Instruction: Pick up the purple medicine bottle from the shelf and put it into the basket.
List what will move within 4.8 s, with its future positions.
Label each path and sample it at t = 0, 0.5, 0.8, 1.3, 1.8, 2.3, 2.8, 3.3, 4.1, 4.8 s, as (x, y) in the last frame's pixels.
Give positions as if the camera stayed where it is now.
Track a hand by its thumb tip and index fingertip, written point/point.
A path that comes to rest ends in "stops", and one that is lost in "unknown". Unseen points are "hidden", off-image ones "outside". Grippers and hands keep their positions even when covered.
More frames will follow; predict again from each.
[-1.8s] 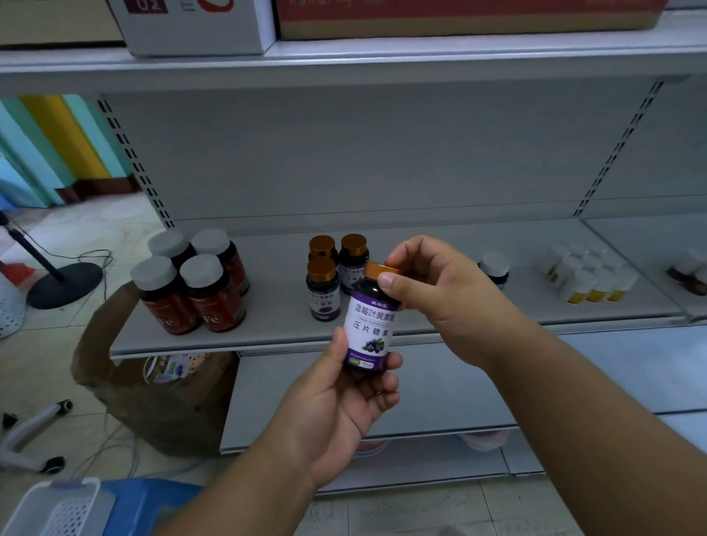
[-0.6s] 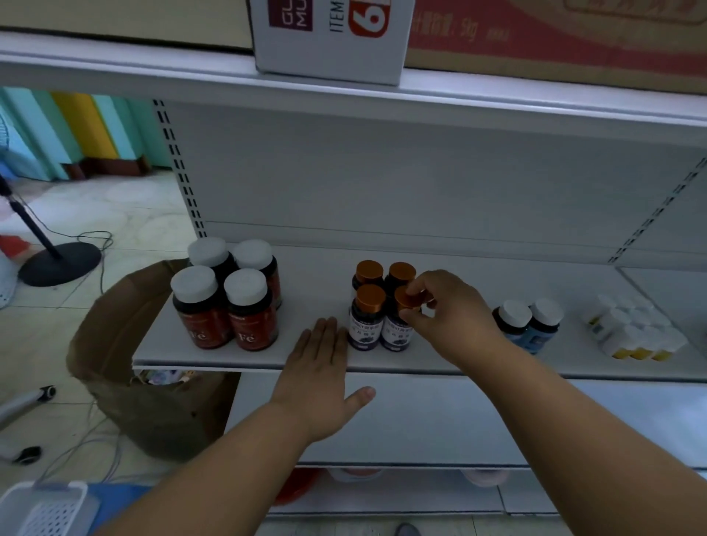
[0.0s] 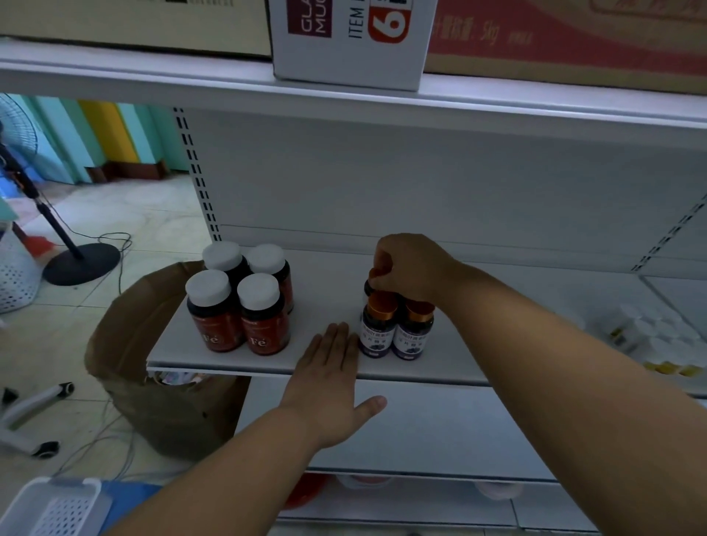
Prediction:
purple medicine bottle with orange cap: (374, 283) (374, 302) (382, 334) (382, 338) (376, 331) (363, 322) (380, 329) (385, 346) (217, 467) outside
left hand: (386, 395)/(353, 328) (368, 364)/(340, 312) (385, 387)/(358, 339) (355, 365)/(368, 356) (341, 359)/(393, 362) (340, 348)/(397, 358) (352, 347)/(383, 351) (369, 393)/(356, 343) (238, 514)/(198, 461) outside
right hand: (371, 278)/(380, 268) (404, 274)/(407, 262) (415, 295)/(410, 283) (404, 295)/(392, 280) (403, 305)/(382, 275) (386, 343)/(384, 282) (381, 350)/(383, 292) (380, 366)/(385, 320) (220, 498)/(196, 443) outside

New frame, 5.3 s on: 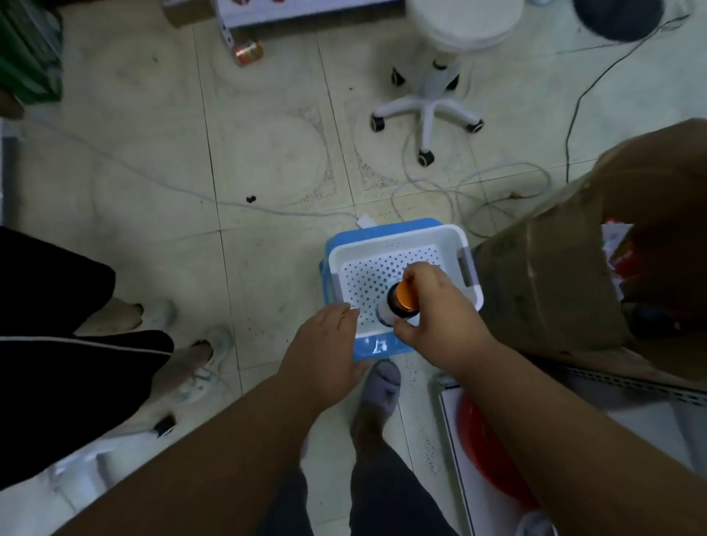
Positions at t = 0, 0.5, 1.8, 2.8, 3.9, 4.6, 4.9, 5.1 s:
purple medicine bottle with orange cap: (398, 303) (360, 311) hidden hidden hidden hidden hidden hidden
left hand: (373, 367)/(360, 319) (357, 358)/(350, 309) unknown
right hand: (395, 321)/(403, 283) (359, 320)/(365, 296) unknown

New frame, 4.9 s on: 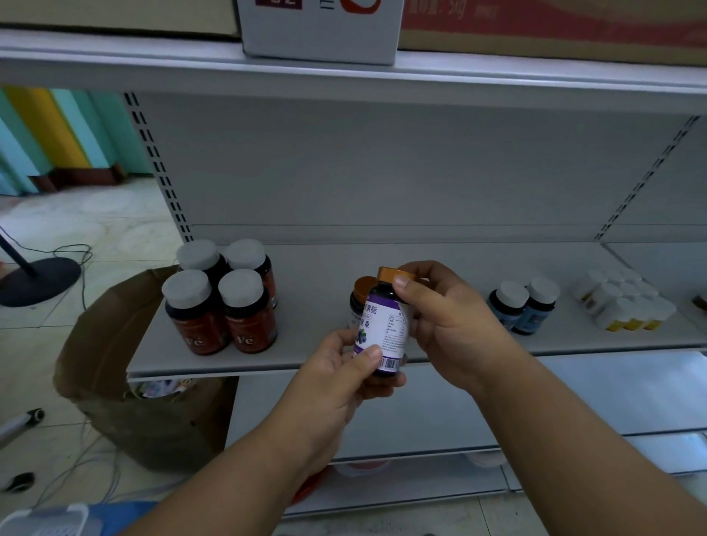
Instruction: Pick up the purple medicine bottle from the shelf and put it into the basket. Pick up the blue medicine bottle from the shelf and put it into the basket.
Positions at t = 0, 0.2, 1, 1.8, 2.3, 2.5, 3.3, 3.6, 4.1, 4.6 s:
purple medicine bottle with orange cap: (383, 322) (395, 335) (393, 328) (416, 324) (211, 517) outside outside outside outside hidden
left hand: (378, 355)/(377, 334) (371, 348)/(393, 343) (370, 361)/(377, 333) (409, 364)/(387, 342) (256, 519)/(219, 495) outside outside outside outside outside
right hand: (389, 284)/(391, 277) (395, 284)/(387, 273) (398, 335)/(394, 277) (395, 309)/(388, 286) (205, 471)/(194, 443) outside outside outside outside outside

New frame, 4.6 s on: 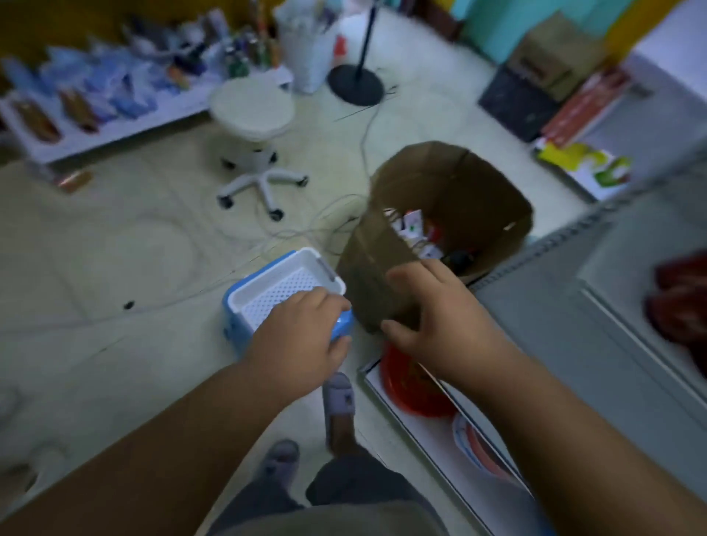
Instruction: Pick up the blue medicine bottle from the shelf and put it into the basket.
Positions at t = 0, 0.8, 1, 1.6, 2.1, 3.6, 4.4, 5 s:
left hand: (348, 336)/(343, 313) outside outside outside outside outside outside outside

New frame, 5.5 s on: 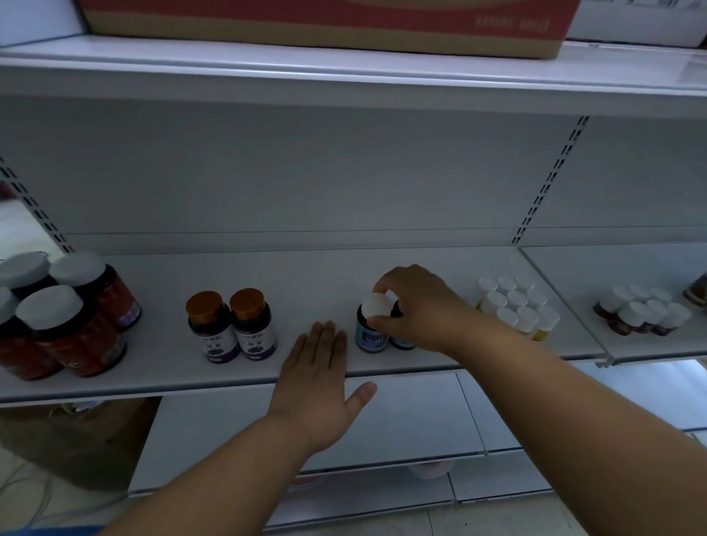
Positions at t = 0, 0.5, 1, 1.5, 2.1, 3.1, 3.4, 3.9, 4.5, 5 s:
blue medicine bottle with white cap: (402, 332) (411, 321) (442, 330) (453, 337) (475, 352) (435, 338) (431, 347) (215, 463) hidden outside
left hand: (370, 382)/(342, 322) (371, 384)/(342, 322) (373, 385)/(342, 322) (381, 386)/(343, 324) (378, 385)/(342, 323) (375, 383)/(341, 323) (377, 384)/(340, 323) (264, 494)/(233, 421) outside outside
right hand: (368, 317)/(372, 289) (395, 325)/(407, 281) (443, 314)/(426, 299) (454, 305)/(410, 306) (469, 327)/(409, 323) (409, 347)/(420, 306) (395, 370)/(422, 312) (212, 470)/(222, 380) unknown

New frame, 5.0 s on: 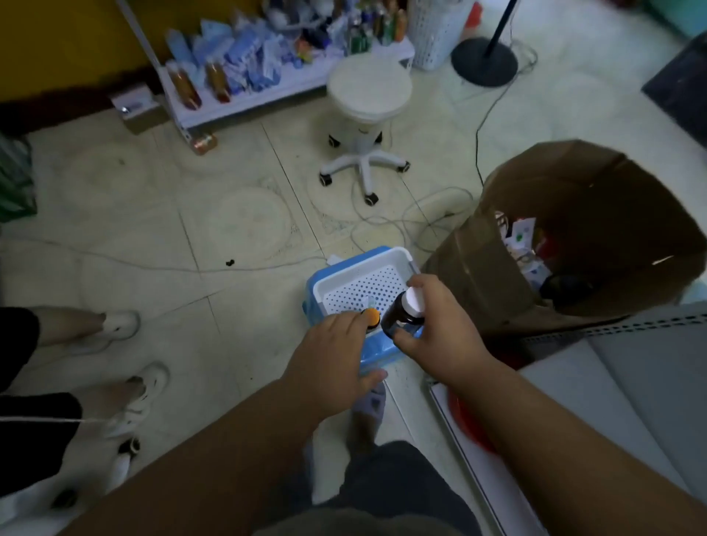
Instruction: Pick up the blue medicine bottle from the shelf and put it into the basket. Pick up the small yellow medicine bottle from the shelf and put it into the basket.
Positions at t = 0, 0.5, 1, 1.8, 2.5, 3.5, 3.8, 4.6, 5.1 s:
blue medicine bottle with white cap: (403, 313) (393, 295) (386, 303) (402, 458) hidden hidden hidden hidden hidden
left hand: (388, 371)/(375, 318) (371, 361)/(370, 320) (371, 352)/(373, 319) outside/(512, 528) unknown
right hand: (393, 331)/(404, 288) (390, 308)/(391, 288) (389, 314)/(387, 292) outside unknown

